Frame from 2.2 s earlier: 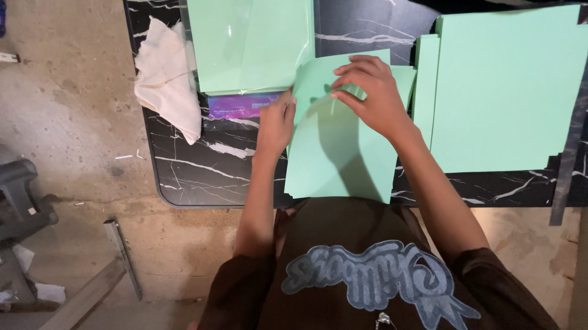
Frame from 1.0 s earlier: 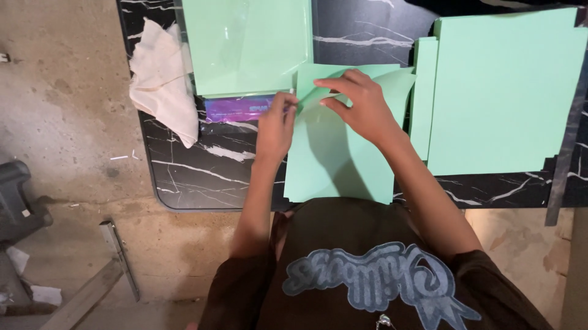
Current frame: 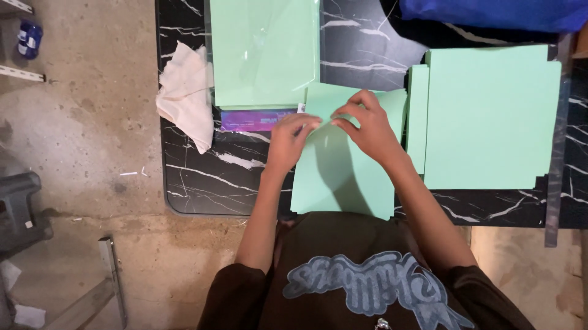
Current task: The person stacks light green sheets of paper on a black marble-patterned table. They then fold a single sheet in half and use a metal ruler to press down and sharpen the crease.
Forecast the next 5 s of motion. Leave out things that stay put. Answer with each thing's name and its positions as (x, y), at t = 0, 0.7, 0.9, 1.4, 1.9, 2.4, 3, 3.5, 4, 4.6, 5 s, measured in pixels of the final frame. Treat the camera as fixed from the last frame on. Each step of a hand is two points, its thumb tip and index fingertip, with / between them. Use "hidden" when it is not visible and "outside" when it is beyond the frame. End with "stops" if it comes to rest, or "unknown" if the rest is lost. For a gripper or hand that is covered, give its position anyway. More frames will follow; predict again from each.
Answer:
left hand: (313, 123)/(315, 120) (301, 113)/(299, 104) (298, 119)/(303, 110) (315, 120)/(298, 107) (296, 125)/(287, 108) (307, 125)/(298, 114) (315, 110)/(305, 111) (306, 117)/(302, 114) (310, 115)/(300, 116) (305, 117)/(305, 109) (309, 116)/(299, 112)
right hand: (335, 126)/(334, 111) (330, 131)/(331, 119) (320, 116)/(320, 102) (342, 139)/(346, 135) (341, 136)/(342, 131) (339, 131)/(335, 128) (347, 134)/(343, 130) (335, 124)/(333, 109) (335, 124)/(332, 116) (334, 117)/(335, 111) (343, 127)/(342, 123)

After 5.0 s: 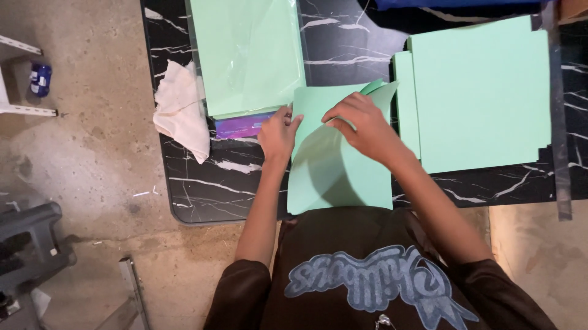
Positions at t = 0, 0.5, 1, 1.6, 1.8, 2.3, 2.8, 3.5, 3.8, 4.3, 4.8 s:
left hand: (302, 117)/(292, 115) (293, 121)/(295, 111) (308, 112)/(294, 116) (297, 123)/(299, 115) (293, 125)/(300, 118) (303, 114)/(293, 116) (289, 126)/(294, 106) (295, 139)/(290, 103) (299, 115)/(289, 108) stops
right hand: (330, 124)/(328, 120) (313, 111)/(312, 107) (319, 140)/(314, 135) (314, 125)/(305, 101) (317, 123)/(318, 115) (332, 136)/(330, 130) (317, 123)/(316, 116) (319, 132)/(322, 126) (331, 138)/(320, 127) (312, 121)/(302, 97) (324, 121)/(320, 115)

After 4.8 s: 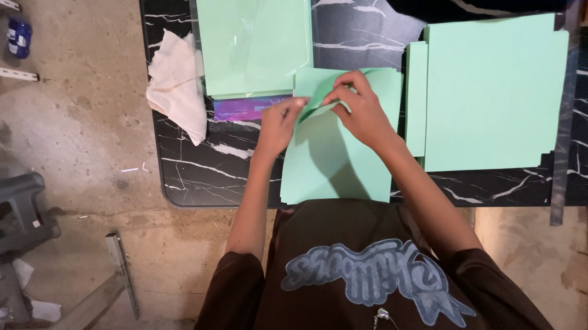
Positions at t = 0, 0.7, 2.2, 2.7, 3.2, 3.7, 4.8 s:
left hand: (303, 104)/(303, 101) (310, 98)/(294, 101) (296, 100)/(292, 70) (297, 117)/(299, 84) (302, 97)/(293, 99) (303, 114)/(305, 103) (295, 108)/(296, 90)
right hand: (332, 108)/(329, 102) (332, 116)/(331, 106) (324, 101)/(325, 84) (330, 117)/(332, 108) (336, 118)/(335, 111) (317, 114)/(319, 106) (335, 111)/(318, 96)

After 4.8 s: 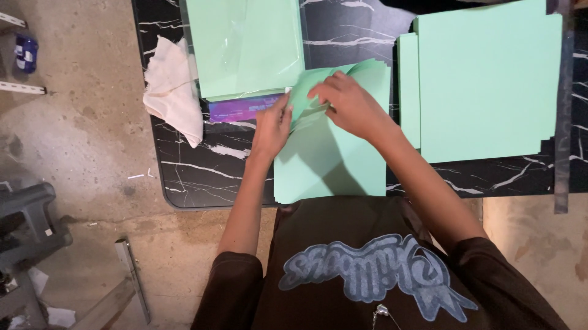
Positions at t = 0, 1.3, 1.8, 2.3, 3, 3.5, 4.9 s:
bunch of light green paper sheets: (334, 134) (334, 135) (333, 137) (334, 137) (332, 138) (334, 139) (367, 132)
left hand: (290, 107)/(290, 90) (295, 113)/(285, 73) (297, 98)/(286, 103) (295, 107)/(291, 114) (306, 105)/(297, 101) (302, 119)/(307, 98) (309, 143)/(293, 126)
right hand: (329, 108)/(310, 95) (317, 109)/(309, 95) (334, 119)/(327, 115) (321, 113)/(308, 91) (324, 128)/(324, 119) (322, 113)/(323, 101) (431, 119)/(448, 96)

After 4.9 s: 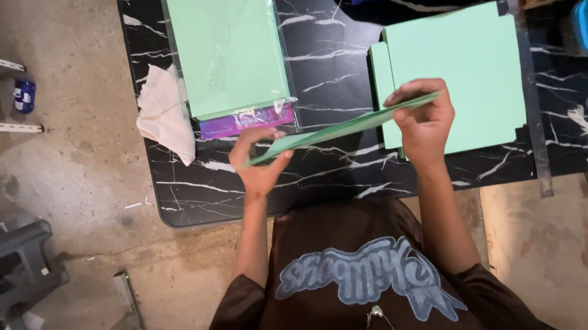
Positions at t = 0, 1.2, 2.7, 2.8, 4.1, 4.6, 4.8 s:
bunch of light green paper sheets: (343, 130) (339, 121) (349, 103) (345, 108) (331, 99) (327, 92) (333, 114)
left hand: (292, 145)/(275, 131) (241, 141)/(258, 116) (303, 131)/(295, 124) (298, 135)/(294, 126) (301, 149)/(302, 151) (292, 155)/(293, 156) (287, 159)/(287, 151)
right hand: (396, 112)/(410, 91) (437, 96)/(408, 101) (357, 129)/(358, 126) (356, 129)/(354, 126) (342, 151)/(342, 154) (351, 165)/(347, 161) (341, 186)/(333, 175)

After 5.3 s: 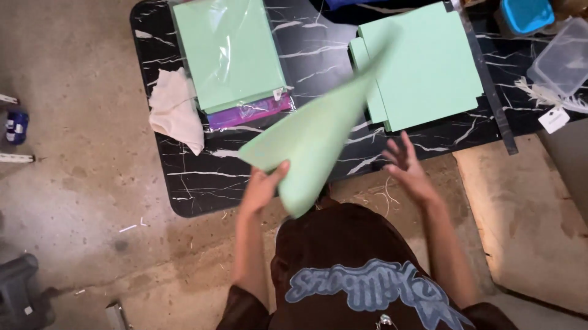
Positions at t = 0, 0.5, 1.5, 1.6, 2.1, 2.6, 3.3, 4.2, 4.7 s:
bunch of light green paper sheets: (315, 135) (350, 132) (340, 140) (337, 141) (377, 91) (395, 87) (401, 85) (391, 89) (394, 85)
left hand: (289, 161)/(273, 146) (289, 166)/(293, 152) (289, 158)/(272, 146) (286, 159)/(271, 150) (327, 134)/(317, 123) (360, 119)/(341, 113) (355, 117)/(336, 112) (348, 97)/(326, 105) (334, 73)/(325, 61)
right hand: (394, 169)/(402, 134) (378, 146)/(379, 136) (363, 162)/(365, 155) (361, 163)/(364, 156) (427, 118)/(434, 102) (444, 101)/(447, 83) (460, 94)/(464, 84) (450, 84)/(448, 87) (457, 117)/(459, 77)

